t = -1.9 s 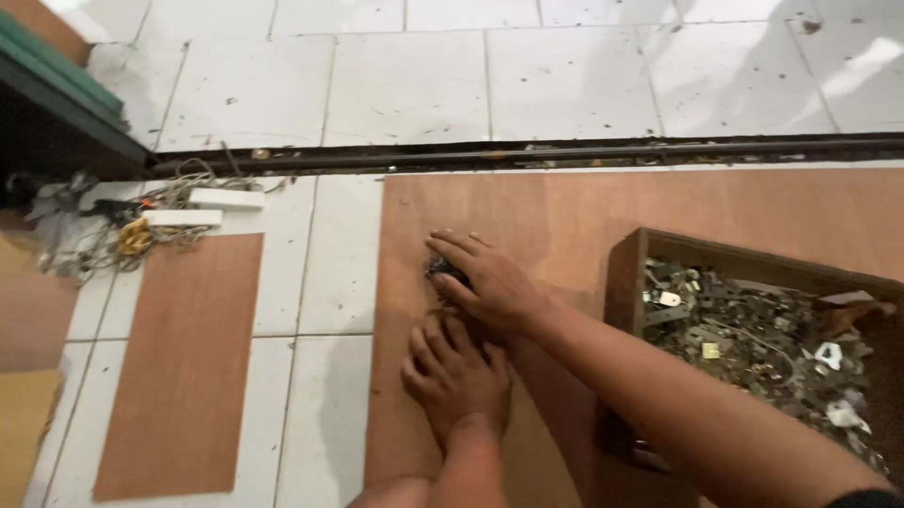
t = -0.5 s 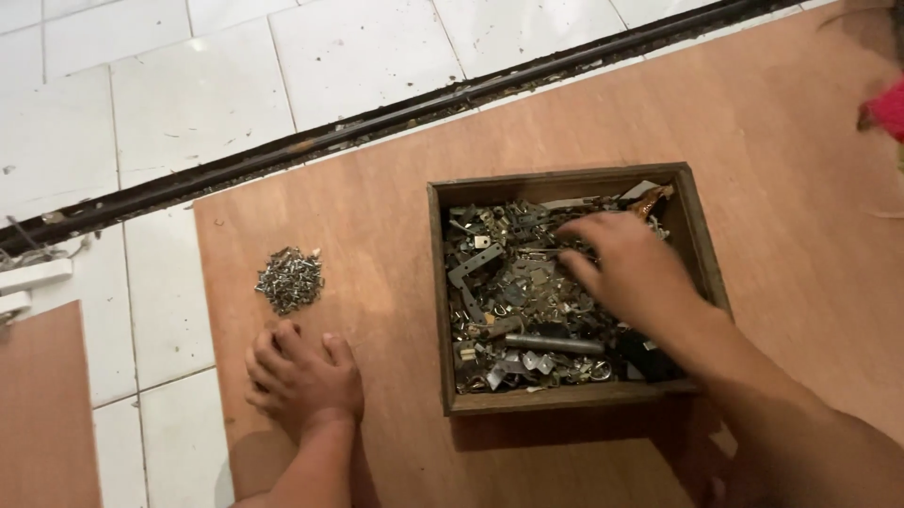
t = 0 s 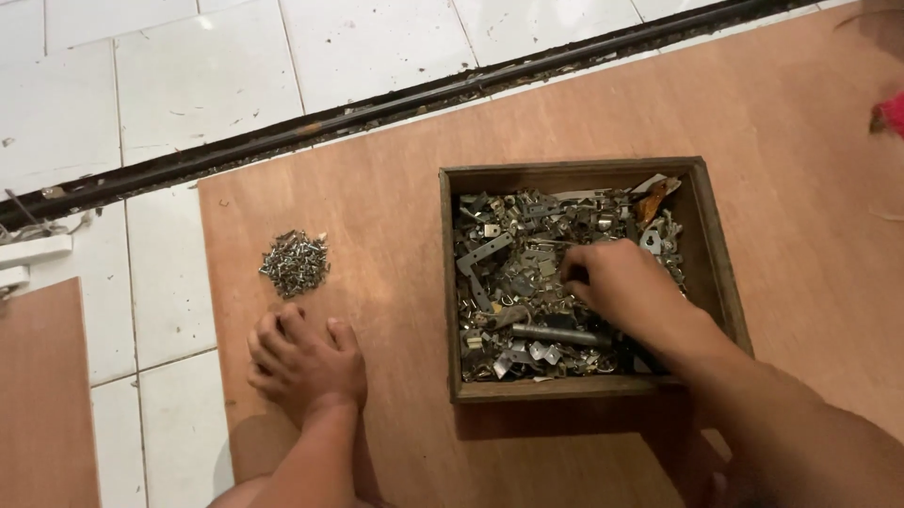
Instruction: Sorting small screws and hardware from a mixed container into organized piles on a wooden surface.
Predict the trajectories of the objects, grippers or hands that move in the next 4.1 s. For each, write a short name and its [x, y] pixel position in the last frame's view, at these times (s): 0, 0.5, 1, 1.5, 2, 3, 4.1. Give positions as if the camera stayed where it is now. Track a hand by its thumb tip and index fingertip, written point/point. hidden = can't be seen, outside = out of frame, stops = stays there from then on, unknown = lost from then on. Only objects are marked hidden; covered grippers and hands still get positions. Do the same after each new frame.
orange plastic scrap: [651, 202] [651, 202] [651, 202] [651, 202] [651, 202] hidden [588, 253]
rounded metal plate with holes: [651, 241] [651, 241] [651, 241] [651, 241] [651, 241] hidden [527, 308]
right hand: [571, 288]/[564, 283] [578, 293]/[567, 288] [579, 286]/[569, 282] [579, 297]/[563, 287] [561, 293]/[547, 283] [618, 236]/[609, 207] [569, 321]/[523, 269]

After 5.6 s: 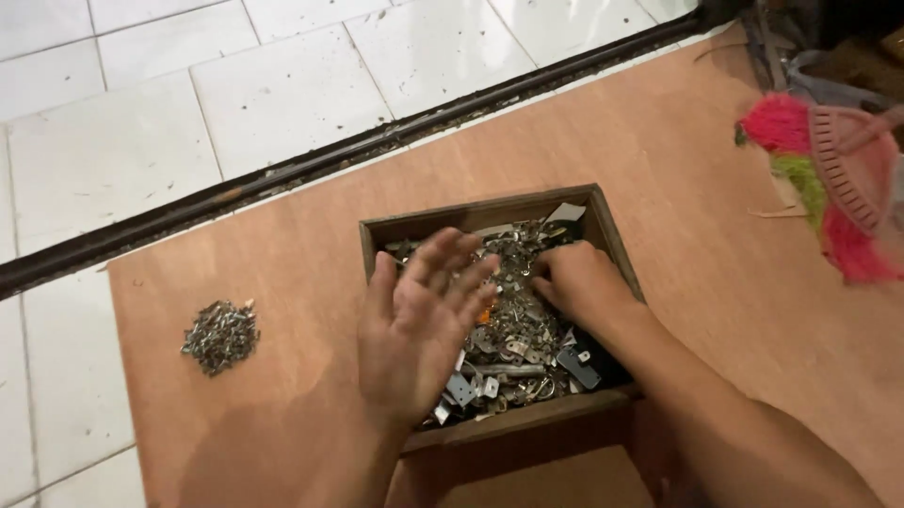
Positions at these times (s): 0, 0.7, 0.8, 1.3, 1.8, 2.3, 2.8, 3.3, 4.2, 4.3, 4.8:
right hand: [536, 284]/[538, 284] [549, 283]/[543, 269] [535, 293]/[529, 282] [540, 287]/[549, 281] [533, 235]/[532, 236] [533, 283]/[540, 277] [543, 245]/[545, 239] [560, 271]/[551, 264] [522, 259]/[530, 248] [529, 255]/[535, 247] [528, 240]/[525, 237]

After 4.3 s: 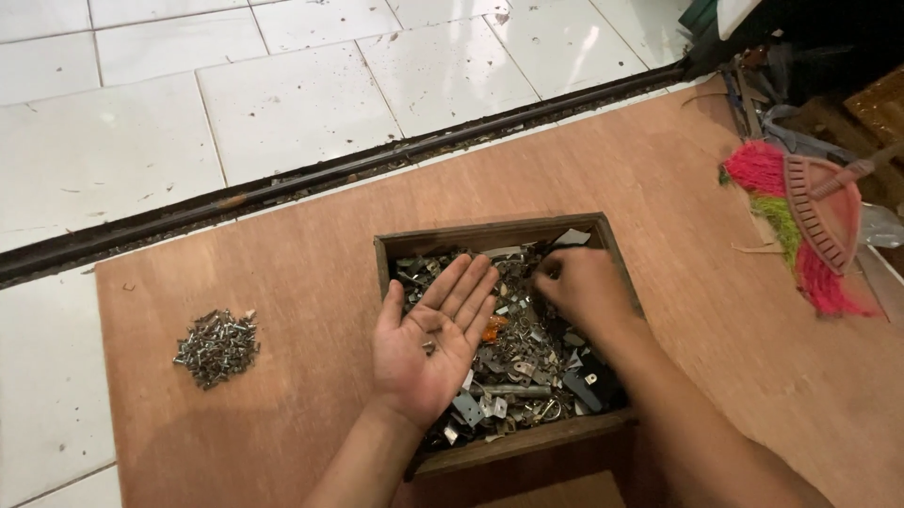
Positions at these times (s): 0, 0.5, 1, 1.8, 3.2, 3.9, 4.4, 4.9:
right hand: [537, 278]/[541, 270] [539, 263]/[533, 260] [544, 290]/[535, 281] [531, 291]/[532, 294] [527, 315]/[539, 321] [534, 299]/[531, 297] [518, 320]/[522, 316] [542, 287]/[534, 288]

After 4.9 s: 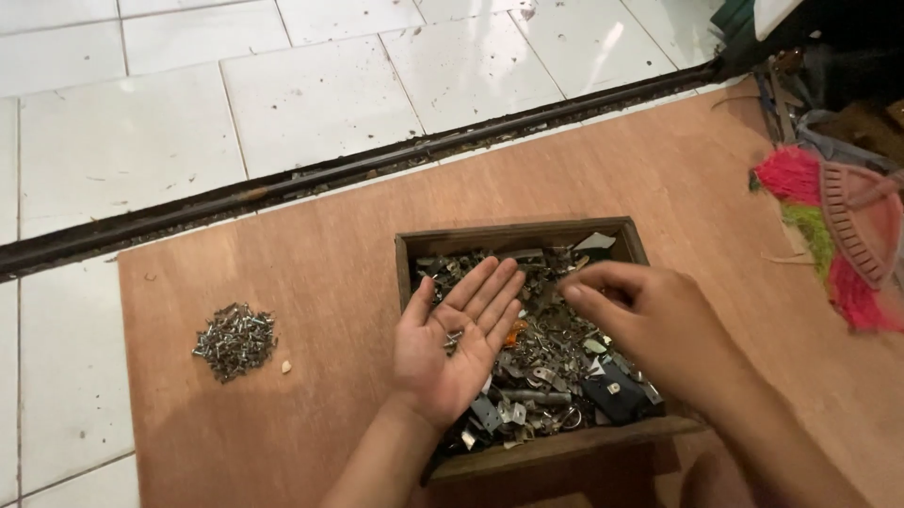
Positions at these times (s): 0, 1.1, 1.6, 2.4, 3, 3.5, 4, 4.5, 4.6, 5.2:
right hand: [567, 293]/[557, 292] [600, 361]/[572, 299] [545, 388]/[496, 360] [565, 336]/[570, 342] [560, 321]/[563, 320] [565, 320]/[564, 311] [566, 324]/[574, 316] [561, 337]/[560, 327] [567, 335]/[562, 332] [553, 334]/[549, 317]

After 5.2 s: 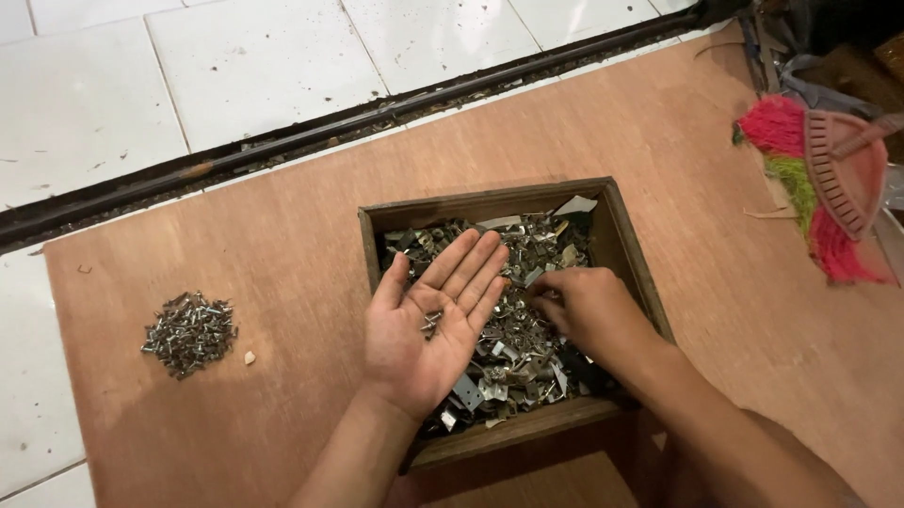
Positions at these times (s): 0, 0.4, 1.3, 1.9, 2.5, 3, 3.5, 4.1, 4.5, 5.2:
left hand: [406, 252]/[480, 233] [405, 251]/[478, 233] [403, 252]/[474, 233] [413, 252]/[484, 238] [460, 304]/[478, 226] [430, 264]/[479, 230] [434, 252]/[489, 232] [425, 255]/[484, 232] [429, 253]/[487, 233] [441, 260]/[491, 237]
right hand: [535, 305]/[530, 289] [537, 310]/[529, 301] [535, 314]/[537, 299] [535, 266]/[537, 273] [550, 324]/[545, 318] [558, 289]/[564, 287] [550, 286]/[551, 276] [554, 291]/[564, 290] [538, 315]/[537, 302] [543, 306]/[541, 297]

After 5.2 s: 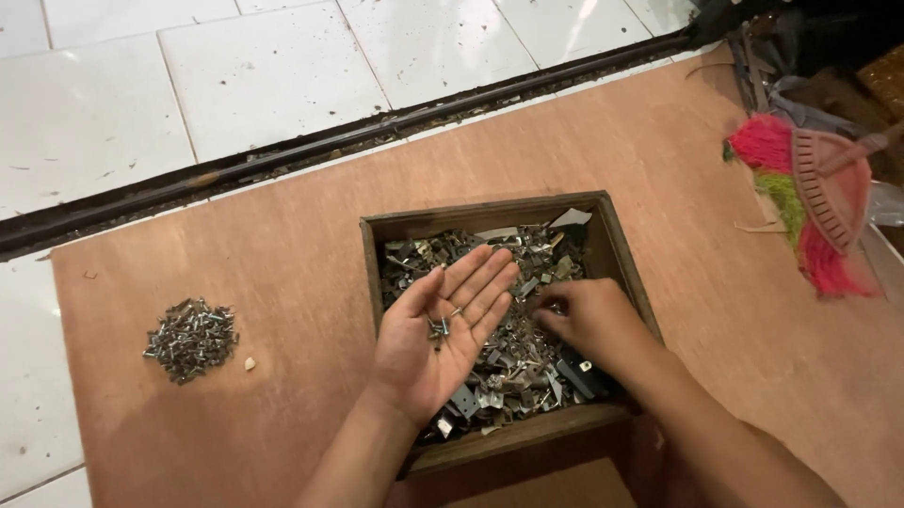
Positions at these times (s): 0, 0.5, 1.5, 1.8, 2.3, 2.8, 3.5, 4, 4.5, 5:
small handful of screws: [441, 327] [427, 325] [425, 320] [421, 319] [423, 319] stops
left hand: [440, 270]/[489, 248] [418, 265]/[467, 238] [410, 259]/[457, 230] [408, 259]/[455, 231] [408, 260]/[456, 232] [413, 260]/[460, 232] stops
right hand: [540, 317]/[537, 307] [497, 377]/[491, 339] [530, 399]/[504, 352] [529, 323]/[522, 315] [532, 330]/[526, 318] [518, 372]/[504, 359] [549, 338]/[536, 325] [539, 342]/[528, 333] [483, 388]/[472, 374] [553, 317]/[548, 303]

